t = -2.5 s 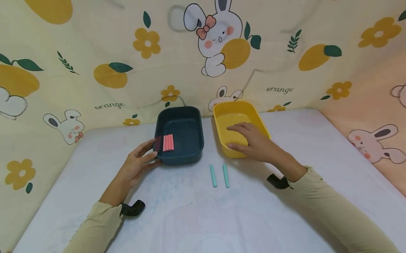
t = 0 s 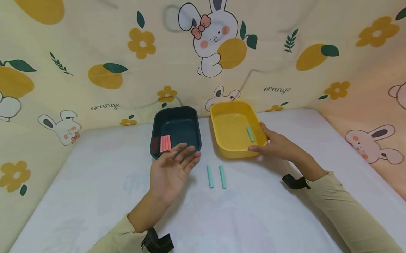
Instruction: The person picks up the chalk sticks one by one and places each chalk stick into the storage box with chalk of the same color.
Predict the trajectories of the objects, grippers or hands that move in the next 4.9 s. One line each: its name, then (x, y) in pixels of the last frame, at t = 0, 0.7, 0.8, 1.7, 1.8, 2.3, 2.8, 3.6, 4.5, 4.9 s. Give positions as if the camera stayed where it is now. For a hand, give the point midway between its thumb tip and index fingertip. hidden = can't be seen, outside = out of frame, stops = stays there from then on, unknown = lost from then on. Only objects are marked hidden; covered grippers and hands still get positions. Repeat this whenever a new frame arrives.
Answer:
teal chalk stick: (210, 176) (210, 176) (210, 176) (210, 176) (210, 176) (211, 178) (203, 175) (204, 178) (216, 170) (219, 160)
left hand: (184, 148) (212, 171) (213, 172) (215, 175) (215, 175) (215, 177) (208, 175) (208, 178) (220, 171) (223, 162)

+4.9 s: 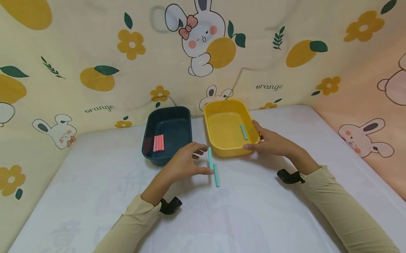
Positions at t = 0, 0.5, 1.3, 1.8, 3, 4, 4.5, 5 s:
teal chalk stick: (211, 158) (214, 147) (227, 127) (228, 127) (239, 129) (241, 132) stops
left hand: (215, 160) (218, 148) (231, 129) (231, 128) (243, 130) (245, 134) (246, 133) (246, 123)

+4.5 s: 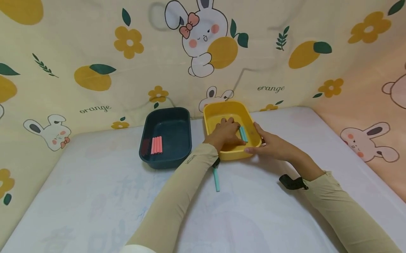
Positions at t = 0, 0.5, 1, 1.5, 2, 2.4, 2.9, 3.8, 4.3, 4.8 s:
teal chalk stick: (216, 180) (216, 180) (216, 180) (216, 180) (216, 180) (216, 180) (216, 179) (216, 179) (216, 175) (213, 166)
left hand: (246, 135) (248, 125) (236, 125) (228, 144) (224, 159) (223, 171) (220, 178) (221, 180) (220, 176) (218, 167)

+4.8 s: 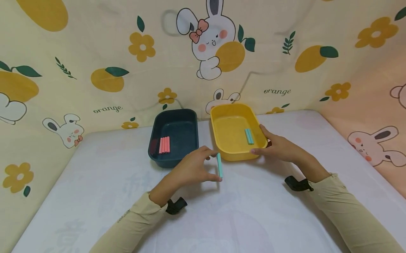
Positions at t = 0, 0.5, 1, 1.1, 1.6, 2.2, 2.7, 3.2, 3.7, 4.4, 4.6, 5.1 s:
teal chalk stick: (219, 165) (211, 154) (211, 151) (211, 150) (219, 147) (232, 145) (236, 144) (241, 139) (240, 134) (244, 134) (245, 134) (247, 136)
left hand: (224, 167) (215, 155) (215, 152) (216, 152) (223, 149) (235, 146) (240, 147) (245, 141) (244, 135) (247, 134) (247, 135) (249, 137)

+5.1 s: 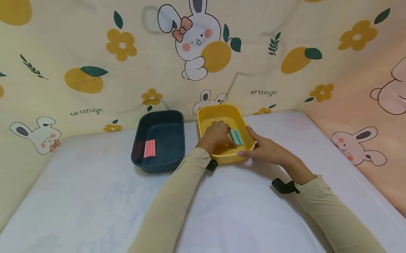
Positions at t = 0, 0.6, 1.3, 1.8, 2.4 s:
left hand: (236, 139) (237, 138) (240, 134) (231, 142) (185, 148)

